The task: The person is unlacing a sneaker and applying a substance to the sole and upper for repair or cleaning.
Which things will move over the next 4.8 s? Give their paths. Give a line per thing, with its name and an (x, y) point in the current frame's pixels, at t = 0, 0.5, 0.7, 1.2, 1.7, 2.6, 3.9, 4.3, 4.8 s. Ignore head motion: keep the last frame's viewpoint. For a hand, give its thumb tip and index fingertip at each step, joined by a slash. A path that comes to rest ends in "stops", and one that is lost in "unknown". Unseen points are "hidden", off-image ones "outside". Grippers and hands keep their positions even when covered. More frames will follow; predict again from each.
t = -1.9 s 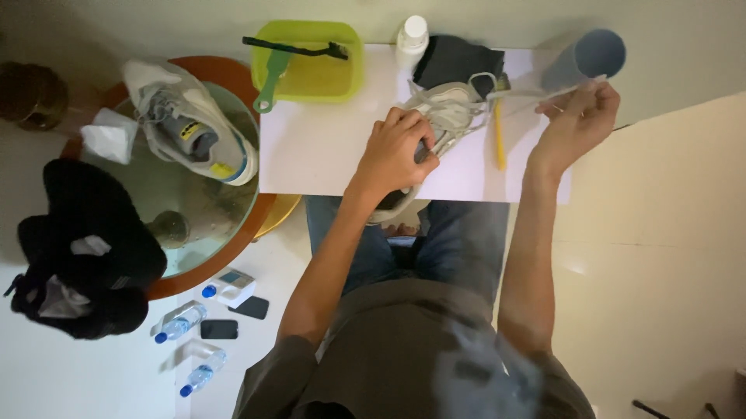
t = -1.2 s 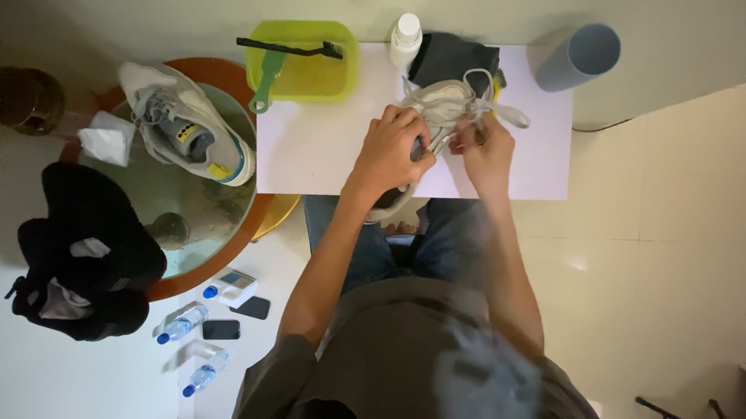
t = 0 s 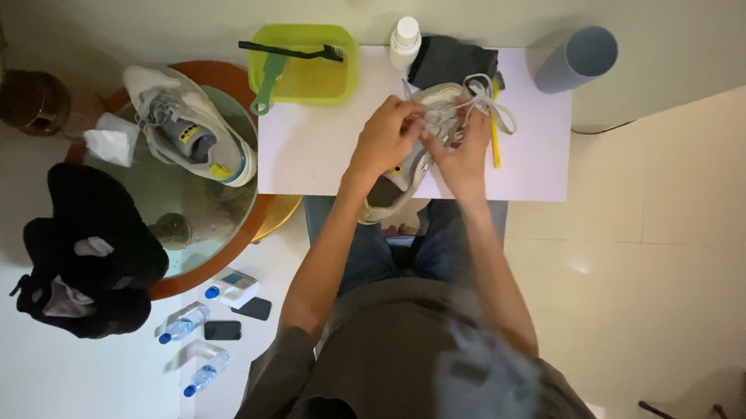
white and grey sneaker with blue heel stripe: (415, 149) (408, 151) (407, 152) (400, 162) (403, 157) (402, 152) (398, 160) (407, 150) (414, 146)
grey shoelace: (469, 105) (423, 85) (405, 77) (443, 81) (444, 72) (419, 35) (434, 74) (532, 91) (515, 92)
left hand: (420, 121)/(422, 114) (403, 23)/outside (413, 12)/outside (445, 91)/(454, 47) (410, 87)/(431, 78) (421, 27)/(429, 80) (428, 114)/(437, 98) (450, 115)/(458, 92) (443, 170)/(433, 112)
right hand: (425, 131)/(460, 100) (424, 140)/(473, 113) (425, 140)/(486, 109) (461, 78)/(450, 94) (414, 137)/(448, 87) (406, 129)/(416, 148) (459, 70)/(430, 48) (540, 109)/(524, 79) (506, 108)/(537, 77)

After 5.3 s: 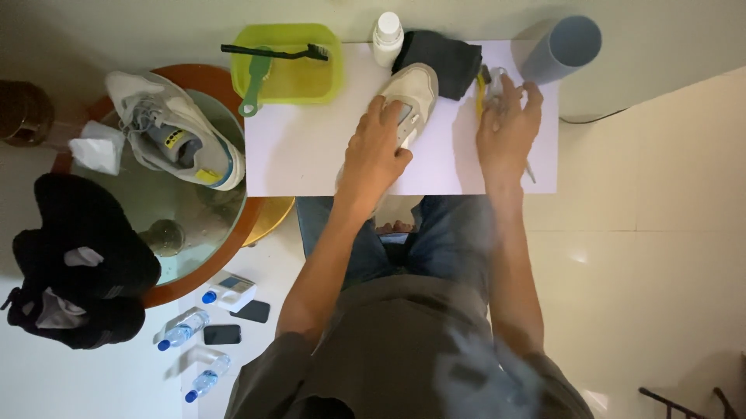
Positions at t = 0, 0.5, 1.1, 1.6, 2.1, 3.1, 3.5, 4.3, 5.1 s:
white and grey sneaker with blue heel stripe: (393, 135) (395, 132) (396, 136) (391, 145) (411, 157) (445, 163) (435, 162) (385, 147) (384, 146)
dark folded cloth: (443, 61) (443, 61) (443, 61) (443, 61) (443, 61) (447, 58) (413, 70) (303, 129) (292, 147)
left hand: (401, 149)/(399, 108) (403, 154)/(396, 110) (393, 167)/(378, 110) (378, 170)/(375, 132) (370, 146)/(380, 132) (428, 61)/(441, 51) (399, 49)/(401, 44) (323, 142)/(301, 122) (372, 150)/(369, 116)
right hand: (502, 105)/(504, 77) (484, 126)/(506, 93) (419, 150)/(439, 114) (379, 181)/(419, 118) (448, 170)/(433, 180) (480, 190)/(474, 199) (470, 184)/(465, 180) (411, 161)/(410, 137) (524, 100)/(516, 85)

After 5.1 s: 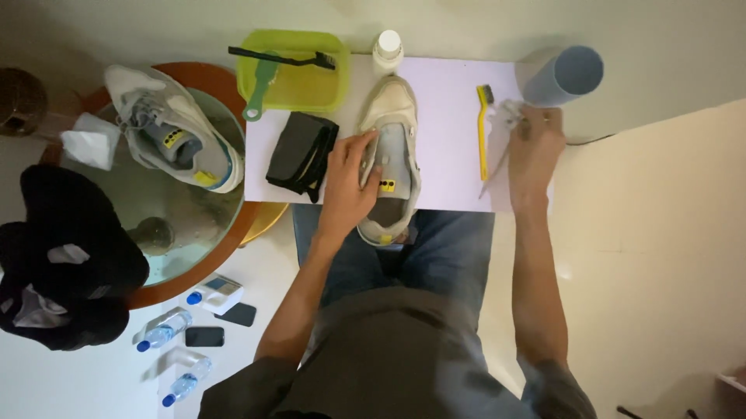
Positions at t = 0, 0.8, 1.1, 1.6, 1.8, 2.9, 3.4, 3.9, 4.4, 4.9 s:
white and grey sneaker with blue heel stripe: (389, 161) (390, 163) (387, 162) (395, 163) (426, 172) (408, 162) stops
grey shoelace: (511, 116) (447, 76) stops
green scrub brush: (260, 85) (260, 85) (260, 85) (261, 77) (260, 77) (302, 90) (290, 85) (278, 81) (284, 79) (291, 80)
left hand: (377, 163)/(377, 130) (375, 165)/(371, 141) (327, 132)/(330, 126) (266, 91)/(251, 69) (246, 86)/(244, 72) (270, 81)/(276, 97) (270, 99)/(262, 71) (270, 97)/(262, 85) (256, 94)/(264, 81) (258, 81)/(261, 81)
right hand: (528, 124)/(520, 108) (460, 118)/(466, 79) (394, 207)/(430, 164) (406, 236)/(417, 220) (468, 205)/(474, 194) (471, 166)/(460, 142) (531, 97)/(612, 79) (539, 75)/(601, 72) (528, 90)/(603, 96) (459, 135)/(471, 166)

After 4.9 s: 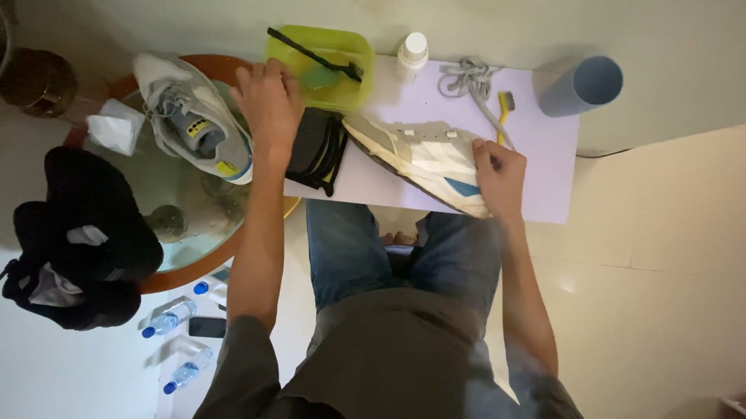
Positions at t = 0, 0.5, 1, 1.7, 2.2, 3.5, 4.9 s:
green scrub brush: (315, 78) (328, 77) (317, 80) (337, 82) (386, 141) (402, 146) (385, 132)
left hand: (282, 77)/(285, 78) (304, 70)/(302, 70) (303, 77)/(296, 81) (318, 79)/(313, 94) (379, 126)/(353, 127) (392, 141)/(372, 130) (381, 118)/(355, 113)
right hand: (479, 139)/(489, 171) (479, 138)/(480, 170) (474, 138)/(484, 171) (480, 140)/(477, 164) (476, 129)/(454, 161) (509, 155)/(447, 145) (505, 152)/(449, 144)

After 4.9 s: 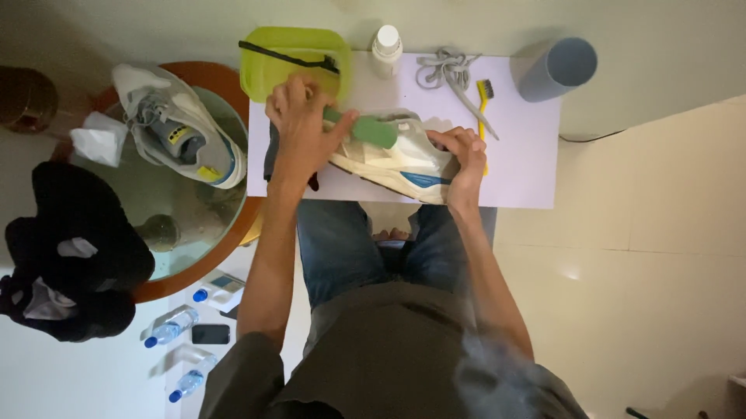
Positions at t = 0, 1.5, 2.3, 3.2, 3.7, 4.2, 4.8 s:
white and grey sneaker with blue heel stripe: (390, 156) (374, 149) (386, 158) (382, 156) (374, 154) (371, 150) (373, 157)
dark folded cloth: (274, 151) (284, 133) (385, 137) (387, 127) (368, 93) (248, 130) (276, 147)
green scrub brush: (362, 127) (397, 148) (420, 146) (427, 141) (411, 144) (401, 135) (402, 141)
left hand: (358, 114)/(333, 110) (290, 158)/(283, 126) (383, 175)/(383, 114) (398, 106)/(367, 131) (342, 73)/(358, 68) (234, 151)/(235, 132) (365, 126)/(369, 102)
right hand: (481, 140)/(428, 135) (408, 147)/(408, 139) (419, 131)/(418, 132) (411, 137)/(420, 123) (397, 153)/(421, 137) stops

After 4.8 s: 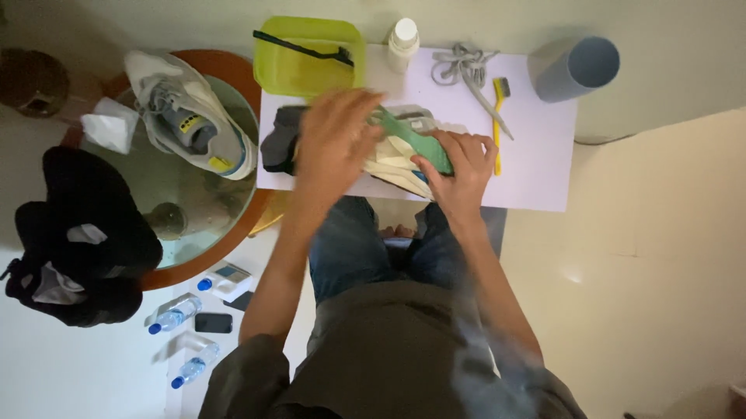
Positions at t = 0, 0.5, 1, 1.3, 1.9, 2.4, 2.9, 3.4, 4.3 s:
green scrub brush: (414, 139) (422, 146) (433, 155) (430, 147) (404, 136) (396, 143) (430, 168) (387, 131) (408, 140)
left hand: (379, 123)/(384, 98) (402, 129)/(393, 128) (424, 136)/(409, 128) (417, 130)/(404, 129) (390, 119)/(378, 122) (404, 119)/(398, 122) (429, 136)/(416, 145) (368, 100)/(359, 107) (394, 106)/(381, 115)
right hand: (406, 155)/(433, 132) (497, 138)/(472, 95) (506, 139)/(476, 94) (510, 136)/(478, 88) (509, 139)/(472, 96) (497, 120)/(447, 92) (493, 117)/(438, 94) (506, 121)/(451, 95) (492, 125)/(448, 91)

